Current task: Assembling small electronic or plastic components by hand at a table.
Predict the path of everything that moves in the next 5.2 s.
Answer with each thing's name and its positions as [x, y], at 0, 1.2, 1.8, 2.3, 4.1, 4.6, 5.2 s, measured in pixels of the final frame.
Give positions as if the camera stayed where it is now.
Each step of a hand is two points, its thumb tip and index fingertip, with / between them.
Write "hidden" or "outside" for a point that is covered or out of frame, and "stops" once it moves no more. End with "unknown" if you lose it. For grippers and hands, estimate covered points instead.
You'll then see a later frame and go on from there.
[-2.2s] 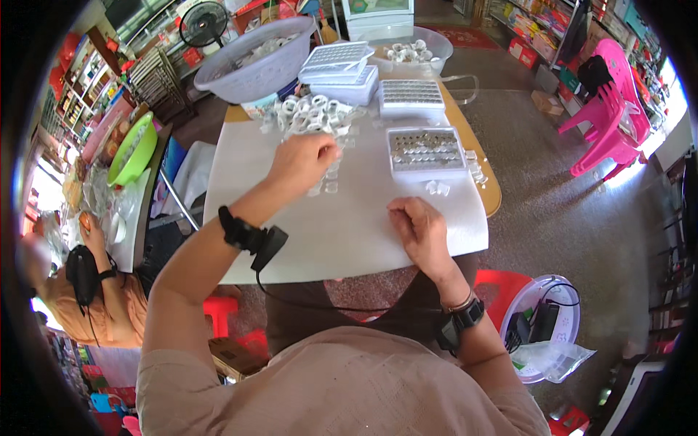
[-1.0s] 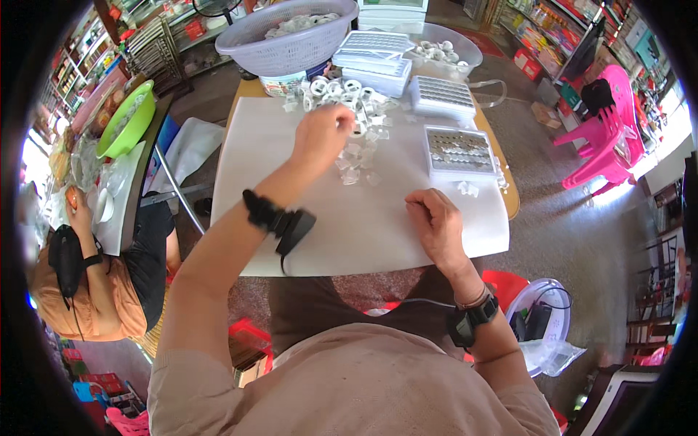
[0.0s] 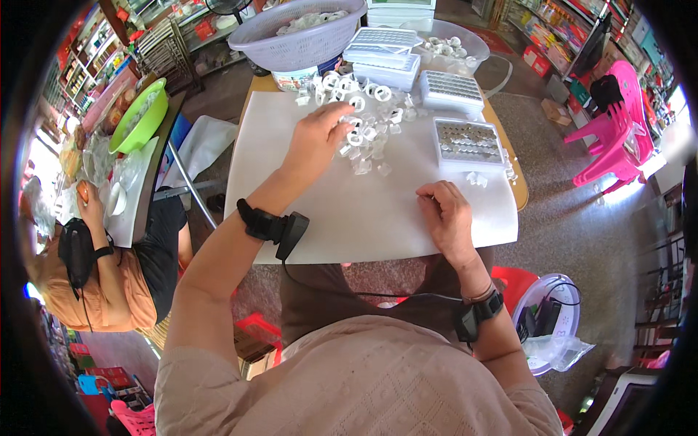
white round plastic LED housing: [351, 123] [419, 187] [419, 190] [415, 191] [422, 188] [416, 173] [419, 186]
left hand: [349, 129]/[353, 109] [406, 168]/[420, 170] [409, 181]/[425, 180] [406, 183]/[418, 182] [414, 181]/[426, 181] [405, 168]/[421, 165] [415, 180]/[426, 166]
right hand: [427, 201]/[426, 195] [434, 186]/[427, 181] [439, 187]/[434, 182] [456, 182]/[456, 175] [455, 166]/[458, 165] [447, 164]/[449, 161] [427, 187]/[430, 180]

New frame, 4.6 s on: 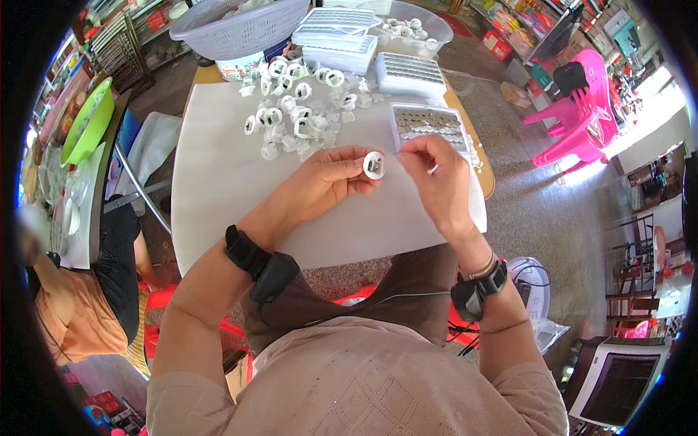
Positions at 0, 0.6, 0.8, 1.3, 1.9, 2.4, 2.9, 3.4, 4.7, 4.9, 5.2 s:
white round plastic LED housing: [374, 166] [378, 180] [380, 184] [374, 188] [374, 169] [373, 172] [375, 174] [372, 171] [353, 159] [361, 170] [355, 171]
left hand: [362, 161]/[380, 157] [373, 174]/[385, 157] [375, 177]/[387, 158] [373, 180]/[389, 166] [364, 164]/[379, 160] [364, 165]/[379, 163] [369, 162]/[381, 157] [362, 166]/[377, 158] [348, 153]/[356, 153] [356, 167]/[364, 165] [352, 165]/[361, 166]
right hand: [408, 155]/[411, 152] [387, 181]/[390, 173] [387, 187]/[387, 175] [383, 189]/[387, 179] [392, 170]/[396, 164] [381, 176]/[385, 169] [378, 175]/[382, 168] [379, 174]/[377, 167] [377, 172]/[379, 164] [376, 174]/[377, 166] [368, 178]/[372, 170]

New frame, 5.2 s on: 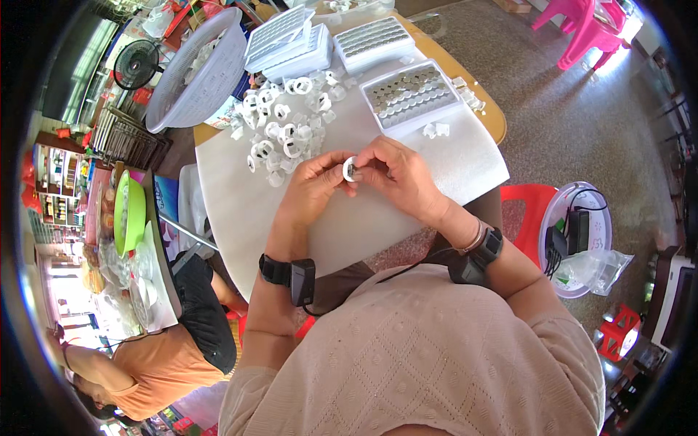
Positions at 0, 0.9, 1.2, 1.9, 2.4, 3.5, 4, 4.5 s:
white round plastic LED housing: [350, 169] [354, 174] [338, 153] [349, 161] [356, 170] [351, 168] stops
left hand: [345, 164]/[358, 159] [344, 170]/[360, 162] [323, 155]/[338, 141] [336, 160]/[353, 148] [347, 164]/[360, 147] [340, 163]/[357, 149] stops
right hand: [364, 171]/[363, 163] [366, 167]/[370, 161] [384, 162]/[383, 157] [362, 159]/[362, 155] [364, 168]/[363, 159] [352, 167]/[357, 164] [357, 158]/[353, 156] [359, 164]/[351, 149]

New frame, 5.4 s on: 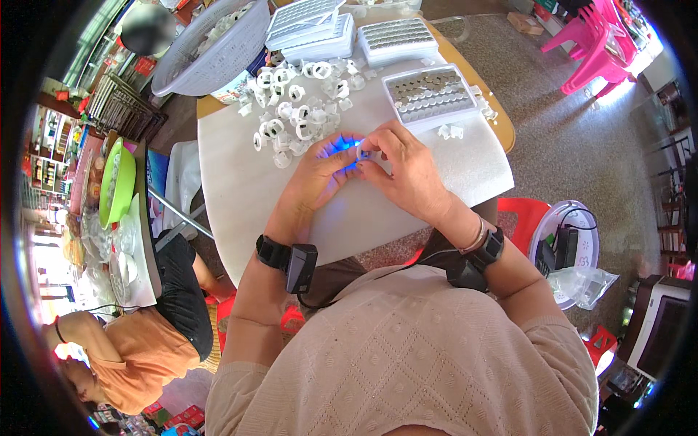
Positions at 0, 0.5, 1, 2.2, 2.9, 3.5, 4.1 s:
white round plastic LED housing: [362, 154] [361, 149] [295, 114] [328, 114] [330, 117] [333, 118] [362, 139]
small translucent plastic cover: hidden hidden hidden [365, 172] [396, 159] [404, 162] [390, 144]
left hand: [353, 147]/[364, 139] [345, 138]/[366, 141] [282, 122]/[293, 119] [312, 120]/[329, 120] [314, 122]/[328, 120] [317, 126]/[333, 115] [348, 143]/[364, 129]
right hand: [367, 163]/[370, 145] [374, 145]/[373, 138] [349, 138]/[346, 126] [379, 166]/[370, 159] [408, 162]/[401, 155] [421, 161]/[415, 151] [407, 147]/[404, 140]

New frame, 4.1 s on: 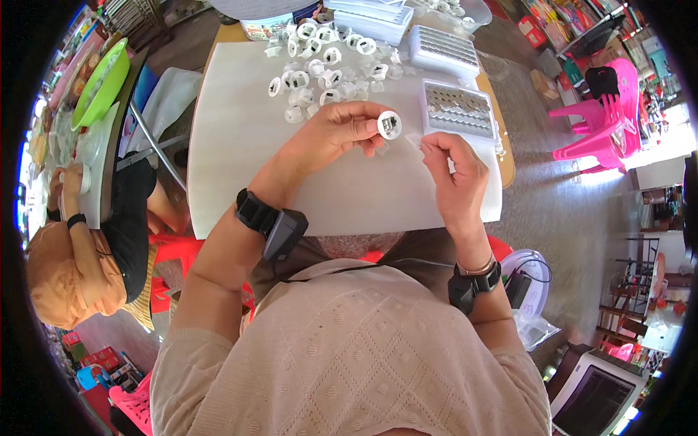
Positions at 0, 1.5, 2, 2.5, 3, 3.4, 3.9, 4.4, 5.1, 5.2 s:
white round plastic LED housing: [389, 125] [386, 133] [420, 53] hidden hidden hidden hidden hidden hidden hidden
white round plastic LED housing: hidden [330, 99] [330, 99] [330, 99] [330, 99] [380, 128] [408, 144] [411, 120] [417, 120] [418, 121]
small translucent plastic cover: [414, 141] [385, 141] hidden hidden hidden hidden hidden hidden hidden hidden
left hand: [377, 123]/[393, 117] [381, 136]/[381, 131] [415, 59]/[417, 51] [394, 49]/[395, 50] [326, 98]/[324, 90] [370, 124]/[369, 119] [400, 129]/[411, 133] [399, 111]/[414, 113] [406, 113]/[419, 116] [407, 114]/[421, 117]
right hand: [429, 149]/[429, 142] [394, 138]/[396, 134] [403, 160]/[397, 151] [405, 162]/[399, 154] [403, 159]/[398, 154] [398, 150]/[400, 134] [432, 149]/[431, 140] [472, 109]/[471, 109] [429, 126]/[430, 119] [429, 126]/[430, 120]

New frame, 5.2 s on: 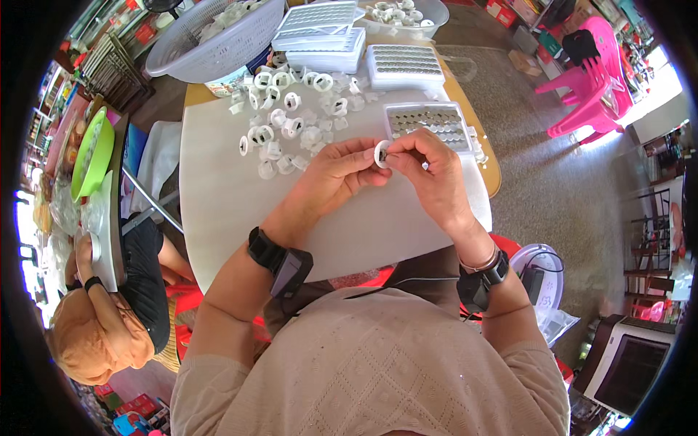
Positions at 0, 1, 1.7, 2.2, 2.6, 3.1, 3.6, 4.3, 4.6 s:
white round plastic LED housing: [383, 154] [384, 154] [385, 159] [386, 170] [388, 173] [385, 158] stops
left hand: [370, 150]/[386, 148] [369, 149]/[386, 147] [375, 153]/[394, 149] [381, 162]/[400, 153] [382, 167]/[399, 163] [372, 152]/[392, 148] [375, 153]/[392, 150] [376, 155]/[391, 150] [372, 151]/[389, 151]
right hand: [394, 157]/[393, 151] [424, 127]/[424, 124] [396, 161]/[399, 157] [395, 171]/[396, 161] [397, 177]/[401, 171] [398, 168]/[402, 152] [389, 173]/[389, 159] [391, 164]/[391, 147] [393, 170]/[394, 144]

